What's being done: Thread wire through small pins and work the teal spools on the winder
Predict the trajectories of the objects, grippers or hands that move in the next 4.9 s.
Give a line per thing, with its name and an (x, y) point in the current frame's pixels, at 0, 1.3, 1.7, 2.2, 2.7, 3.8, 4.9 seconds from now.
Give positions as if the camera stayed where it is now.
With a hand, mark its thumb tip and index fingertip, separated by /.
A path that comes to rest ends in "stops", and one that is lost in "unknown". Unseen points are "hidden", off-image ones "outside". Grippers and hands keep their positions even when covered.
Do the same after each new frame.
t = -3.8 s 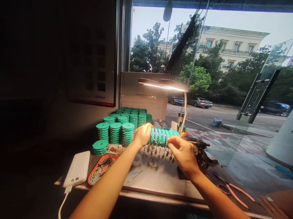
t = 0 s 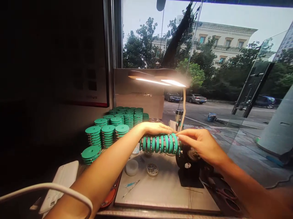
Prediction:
right hand: (178, 140)/(174, 141) (173, 144)/(174, 147) (173, 144)/(176, 148) (145, 163)/(143, 169) (131, 163)/(132, 159) (159, 139)/(158, 142) (158, 142)/(158, 145)

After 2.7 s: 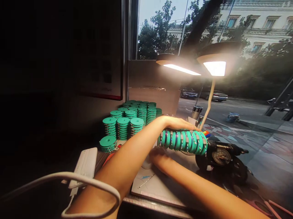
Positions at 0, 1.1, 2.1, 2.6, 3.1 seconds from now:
left hand: (195, 130)/(200, 132) (188, 131)/(193, 134) unknown
right hand: (144, 154)/(145, 151) (181, 134)/(178, 137) (179, 137)/(178, 140) (179, 138)/(179, 142) (177, 149)/(176, 153)

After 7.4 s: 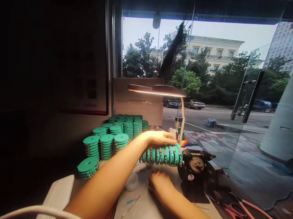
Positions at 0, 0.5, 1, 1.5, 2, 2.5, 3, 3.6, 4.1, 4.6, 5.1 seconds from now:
right hand: (156, 178)/(154, 180) (165, 181)/(165, 187) (185, 156)/(185, 159) (184, 155)/(183, 159) (184, 155)/(183, 158) (182, 156)/(183, 161) (183, 156)/(185, 160) (183, 159)/(186, 162) (180, 162)/(186, 165) (159, 176)/(157, 176) (159, 178)/(156, 176)

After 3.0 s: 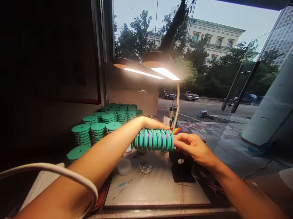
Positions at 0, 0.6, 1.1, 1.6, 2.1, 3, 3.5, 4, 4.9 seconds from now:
right hand: (173, 142)/(175, 146) (173, 145)/(176, 148) (171, 148)/(176, 151) (150, 162)/(148, 162) (150, 163)/(147, 162) (150, 159)/(147, 161) (169, 145)/(169, 150) (169, 139)/(169, 142) (169, 140)/(171, 146)

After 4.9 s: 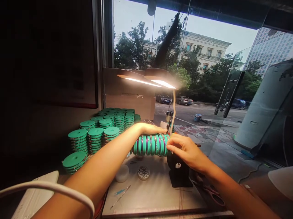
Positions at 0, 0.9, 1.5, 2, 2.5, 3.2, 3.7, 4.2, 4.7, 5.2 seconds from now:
left hand: (168, 131)/(166, 134) (168, 132)/(166, 133) (171, 133)/(167, 133) (169, 133)/(168, 133) (166, 133)/(166, 133) (167, 132)/(167, 134) (167, 132)/(166, 134) (167, 130)/(167, 138) (167, 130)/(168, 140) (167, 130)/(166, 138)
right hand: (168, 145)/(170, 151) (167, 148)/(169, 152) (149, 167)/(144, 167) (145, 178)/(142, 181) (161, 144)/(159, 147) (161, 150)/(161, 155) (160, 150)/(159, 153) (160, 152)/(162, 156) stops

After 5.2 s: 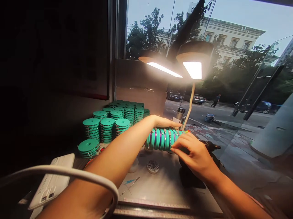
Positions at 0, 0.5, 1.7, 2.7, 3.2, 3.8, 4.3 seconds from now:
left hand: (183, 124)/(179, 133) (185, 126)/(179, 127) (178, 128)/(175, 128) (177, 128)/(173, 129) (179, 127)/(172, 129) (179, 128)/(172, 129) (179, 130)/(174, 130)
right hand: (173, 146)/(175, 151) (156, 158)/(153, 159) (173, 141)/(173, 147) (168, 141)/(167, 146) (169, 145)/(169, 149) (169, 146)/(169, 150) (160, 159)/(160, 164)

